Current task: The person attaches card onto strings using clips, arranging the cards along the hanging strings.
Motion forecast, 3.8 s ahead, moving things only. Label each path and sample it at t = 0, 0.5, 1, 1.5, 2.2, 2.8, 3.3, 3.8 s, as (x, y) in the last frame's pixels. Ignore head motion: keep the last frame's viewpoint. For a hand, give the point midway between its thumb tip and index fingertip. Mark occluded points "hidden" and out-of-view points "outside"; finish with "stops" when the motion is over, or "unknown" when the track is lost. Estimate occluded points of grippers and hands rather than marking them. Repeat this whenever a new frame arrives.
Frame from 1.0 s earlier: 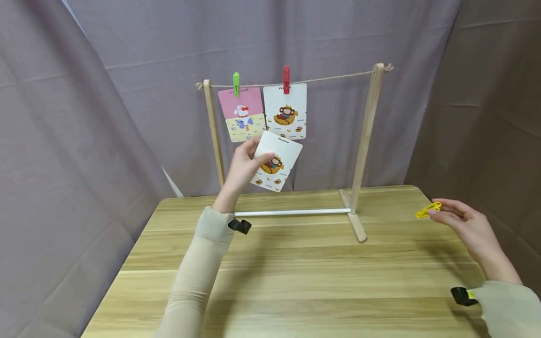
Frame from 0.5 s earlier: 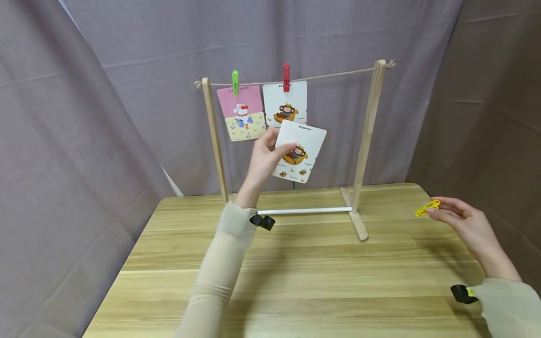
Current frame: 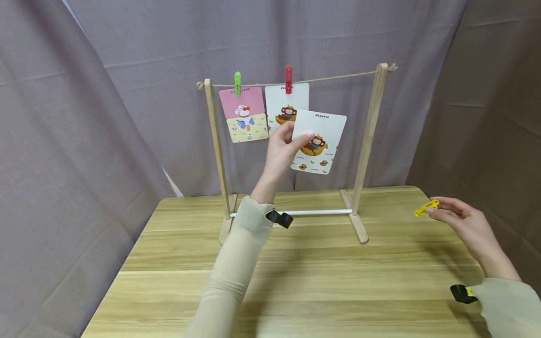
white monkey card: (318, 142) (326, 132) (336, 121) (340, 111) (339, 109) (340, 109) (341, 108) hidden
yellow clothespin: (427, 207) (430, 206) (432, 206) (437, 206) (447, 186) (463, 143) (469, 103) hidden
left hand: (319, 133) (327, 121) (337, 111) (343, 102) stops
right hand: (437, 206) (440, 204) (443, 203) (447, 202) (457, 183) (473, 139) (480, 99) unknown

